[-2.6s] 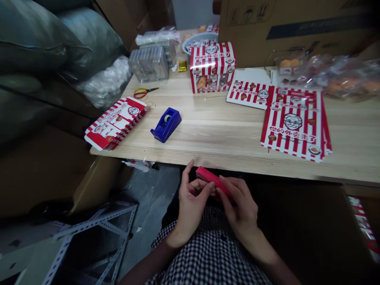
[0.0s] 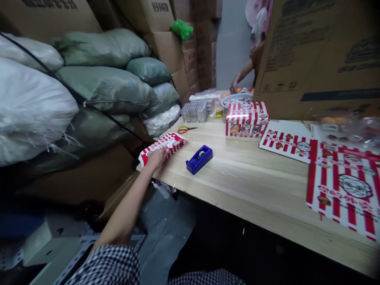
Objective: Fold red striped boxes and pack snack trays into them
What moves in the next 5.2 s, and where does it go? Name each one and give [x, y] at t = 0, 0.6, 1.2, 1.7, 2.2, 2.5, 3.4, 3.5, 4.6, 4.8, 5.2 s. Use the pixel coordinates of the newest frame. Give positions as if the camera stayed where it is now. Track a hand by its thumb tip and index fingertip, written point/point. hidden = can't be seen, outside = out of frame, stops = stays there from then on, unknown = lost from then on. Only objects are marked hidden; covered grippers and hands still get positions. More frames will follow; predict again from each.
red striped box: [161, 147] [231, 225] [255, 236] [244, 239] [249, 246] [249, 247] [248, 260] [249, 260] [253, 266] stops
left hand: [169, 151]/[164, 152] [213, 202]/[215, 192] [249, 241]/[251, 236] [234, 215]/[234, 201] [232, 212]/[230, 198] [232, 206]/[234, 204] [235, 212]/[237, 206] [237, 212]/[240, 207] [245, 215]/[251, 216] [245, 216]/[249, 220] [245, 219]/[247, 222]

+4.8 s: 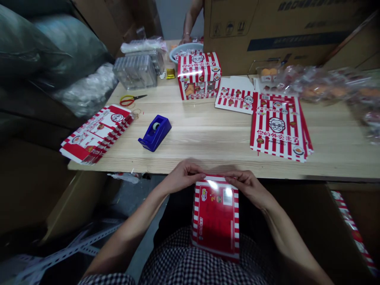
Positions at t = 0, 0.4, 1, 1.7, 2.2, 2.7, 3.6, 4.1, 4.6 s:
red striped box: [216, 216] [215, 217] [215, 225] [212, 207] [215, 209] [214, 201] [197, 208] [190, 209] [207, 196]
left hand: [207, 177]/[211, 178] [207, 179]/[210, 180] [203, 197]/[210, 186] [167, 159]/[165, 146] [146, 136]/[145, 140] [141, 149]/[141, 154] [190, 202]/[192, 214] [184, 205]/[190, 216] [185, 183]/[177, 184]
right hand: [226, 178]/[220, 175] [225, 179]/[220, 178] [232, 192]/[224, 187] [228, 184]/[228, 178] [236, 190]/[234, 180] [240, 188]/[242, 178] [212, 225]/[199, 223] [207, 227]/[192, 225] [236, 189]/[237, 182]

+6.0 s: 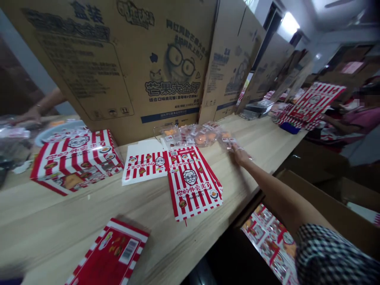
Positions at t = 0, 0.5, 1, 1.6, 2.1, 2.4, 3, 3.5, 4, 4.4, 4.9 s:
snack tray in clear wrap: [229, 143] [216, 162] outside hidden hidden hidden hidden hidden hidden hidden hidden
right hand: [229, 153]/[230, 149] [232, 174]/[229, 156] unknown

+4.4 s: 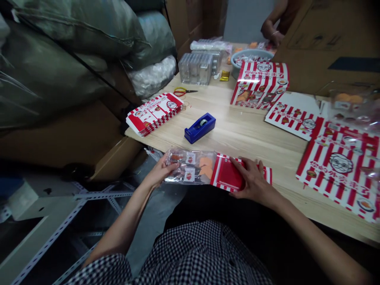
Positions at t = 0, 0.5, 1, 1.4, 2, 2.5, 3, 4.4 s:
red striped box: [240, 175] [243, 174] [243, 174] [243, 174] [243, 171] [248, 180] [243, 209] [239, 219]
snack tray in clear wrap: [190, 167] [195, 167] [195, 166] [196, 162] [214, 162] [246, 165] [247, 201] [243, 206]
left hand: [182, 165]/[179, 155] [193, 167]/[197, 155] [208, 160]/[211, 148] [217, 161]/[222, 157] [206, 165]/[209, 159] [230, 184]/[222, 152] [232, 193]/[241, 188] [228, 195]/[226, 190]
right hand: [232, 190]/[231, 159] [235, 190]/[234, 158] [234, 188]/[234, 157] [234, 188]/[235, 158] [233, 187]/[238, 155] [229, 198]/[278, 178] [278, 208]/[273, 192] [276, 215]/[261, 205]

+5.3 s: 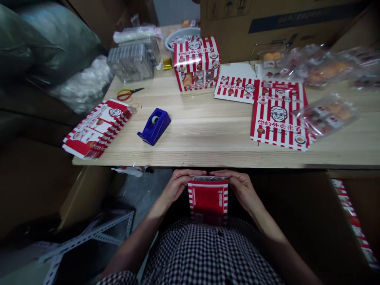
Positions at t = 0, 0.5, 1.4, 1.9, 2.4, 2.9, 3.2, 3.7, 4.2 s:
red striped box: [208, 201] [207, 201] [206, 205] [206, 202] [206, 205] [205, 209] [206, 204] stops
left hand: [194, 179]/[201, 174] [196, 178]/[201, 175] [199, 179]/[205, 171] [200, 175]/[205, 172] [196, 180]/[204, 176] [193, 187]/[200, 180] [179, 170]/[182, 157] [147, 131]/[145, 135] [141, 140]/[142, 144]
right hand: [226, 177]/[218, 175] [221, 180]/[214, 175] [216, 177]/[211, 173] [214, 176]/[208, 173] [219, 185]/[209, 175] [219, 190]/[206, 183] [215, 183]/[210, 180] [219, 184]/[215, 182] [217, 187]/[213, 185]

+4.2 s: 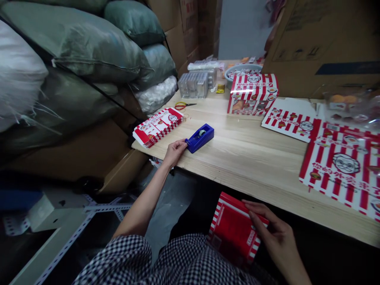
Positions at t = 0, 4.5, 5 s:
red striped box: [158, 125] [161, 104] [253, 212]
left hand: [189, 145]/[187, 148] [147, 114]/[150, 110] [251, 222]/[242, 191]

